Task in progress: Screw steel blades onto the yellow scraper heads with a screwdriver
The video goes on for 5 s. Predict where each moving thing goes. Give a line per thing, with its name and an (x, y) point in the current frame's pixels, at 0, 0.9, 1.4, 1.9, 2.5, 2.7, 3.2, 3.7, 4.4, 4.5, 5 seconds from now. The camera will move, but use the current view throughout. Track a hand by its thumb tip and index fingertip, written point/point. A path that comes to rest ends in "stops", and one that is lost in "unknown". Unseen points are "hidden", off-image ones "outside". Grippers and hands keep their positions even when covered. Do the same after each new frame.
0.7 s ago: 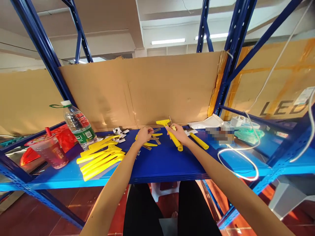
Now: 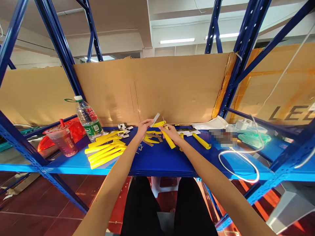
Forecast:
steel blade: (155, 119) (160, 125) (161, 126) (168, 119) (167, 121) (167, 121) (166, 121) (161, 127) (162, 126) (163, 126) hidden
yellow clamp plate: hidden hidden hidden hidden hidden (159, 133) (151, 123) (149, 124) (157, 120) (158, 121) (162, 125)
left hand: (154, 121)/(154, 121) (160, 125)/(159, 125) (160, 126)/(160, 126) unknown
right hand: (158, 127)/(162, 129) (158, 124)/(163, 130) (159, 125)/(162, 131) (168, 117)/(168, 125) (166, 118)/(168, 127) (166, 119)/(168, 127) (165, 120)/(167, 127) (161, 127)/(163, 130) stops

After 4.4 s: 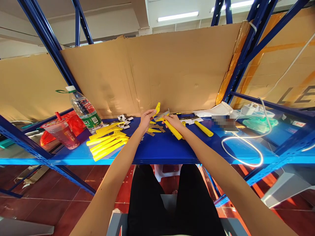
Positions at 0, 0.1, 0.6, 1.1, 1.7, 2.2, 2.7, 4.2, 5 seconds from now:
steel blade: (163, 115) (163, 115) hidden hidden hidden hidden hidden (164, 109) (164, 109)
yellow clamp plate: (157, 109) (159, 110) (162, 114) (162, 115) (163, 115) (163, 115) (163, 114) (164, 112) (164, 111)
left hand: (157, 111)/(156, 111) (158, 111)/(157, 112) (162, 114)/(160, 116) (161, 114)/(159, 115) (162, 115)/(160, 114) (162, 116)/(160, 114) (162, 114)/(161, 113) (159, 113)/(158, 111) (159, 111)/(159, 111)
right hand: (161, 116)/(163, 120) (160, 116)/(163, 120) (159, 116)/(162, 120) (159, 116)/(161, 121) (159, 116)/(161, 121) (158, 116)/(161, 119) (159, 115)/(161, 118) (162, 109)/(163, 118) (160, 111)/(164, 119)

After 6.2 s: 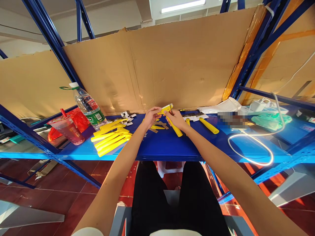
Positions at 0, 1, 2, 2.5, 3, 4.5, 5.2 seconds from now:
yellow clamp plate: (166, 109) (167, 107) (167, 108) (165, 109) (164, 109) (163, 113) (158, 124)
left hand: (162, 109)/(160, 109) (162, 107)/(160, 108) (146, 137)/(145, 136) (149, 136)/(147, 135) (150, 135)/(148, 135) (166, 112)/(165, 113) (163, 120)/(161, 119)
right hand: (162, 110)/(167, 117) (165, 107)/(167, 115) (164, 108)/(166, 115) (162, 109)/(165, 116) (163, 111)/(164, 117) (161, 114)/(163, 119) (157, 122)/(162, 127)

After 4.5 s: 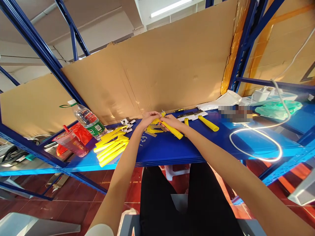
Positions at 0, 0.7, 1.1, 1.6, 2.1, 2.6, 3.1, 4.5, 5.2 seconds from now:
yellow clamp plate: (159, 117) (156, 129) (158, 121) (160, 119) (160, 119) (160, 118) (159, 119) (165, 111) (170, 109)
left hand: (162, 116)/(161, 116) (160, 124)/(159, 123) (155, 127)/(154, 124) (147, 139)/(148, 137) (150, 133)/(150, 131) (156, 124)/(156, 123) (157, 124)/(156, 123) (161, 118)/(163, 113) (168, 122)/(172, 110)
right hand: (157, 118)/(161, 123) (154, 127)/(160, 131) (157, 123)/(159, 127) (159, 120)/(161, 124) (159, 120)/(161, 124) (158, 121)/(161, 125) (157, 122)/(161, 125) (162, 114)/(164, 118) (168, 112)/(171, 117)

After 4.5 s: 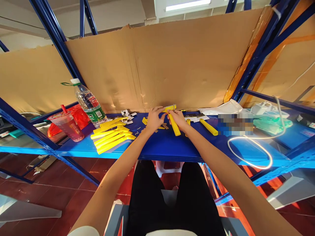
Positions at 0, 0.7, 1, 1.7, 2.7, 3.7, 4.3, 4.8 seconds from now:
yellow scraper handle: (173, 122) (175, 123) (171, 122) (165, 119) (139, 105) (139, 105) (140, 106) (137, 110)
black and yellow screwdriver: hidden (177, 111) (175, 112) (174, 114) (171, 115) (156, 126) (157, 126) (166, 111)
steel blade: (170, 106) hidden hidden hidden (139, 87) (140, 87) (142, 87) (135, 98)
yellow clamp plate: (170, 108) (174, 107) (174, 107) (168, 111) (140, 91) (140, 90) (141, 91) (135, 100)
left hand: (164, 115)/(167, 109) (171, 119)/(176, 108) (176, 122)/(174, 107) (174, 116)/(170, 106) (136, 105)/(133, 96) stops
right hand: (167, 110)/(168, 114) (172, 109)/(175, 115) (170, 110)/(172, 117) (166, 112)/(167, 115) (165, 113)/(166, 108) (156, 126)/(157, 123) (157, 125)/(158, 123) (166, 108)/(171, 109)

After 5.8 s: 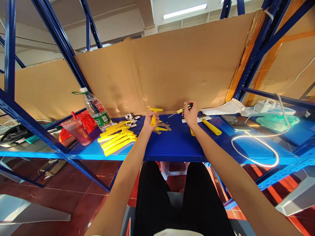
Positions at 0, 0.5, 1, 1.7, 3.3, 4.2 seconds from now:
yellow scraper handle: (154, 117) (154, 115) (154, 114) (155, 114) (164, 122) hidden
black and yellow screwdriver: (182, 110) (174, 113) (175, 113) (176, 114) (183, 107) (182, 107)
steel blade: (150, 102) (156, 102) (156, 99) (157, 100) hidden hidden
yellow clamp plate: (156, 109) (156, 104) (156, 102) (157, 102) (171, 114) hidden
left hand: (156, 114)/(155, 108) (155, 112)/(150, 101) (155, 111)/(150, 100) (157, 112)/(153, 100) (166, 117)/(167, 111) unknown
right hand: (182, 102)/(187, 104) (172, 109)/(176, 109) (173, 109)/(177, 109) (174, 108)/(178, 109) (187, 99)/(189, 101) (186, 100)/(188, 101)

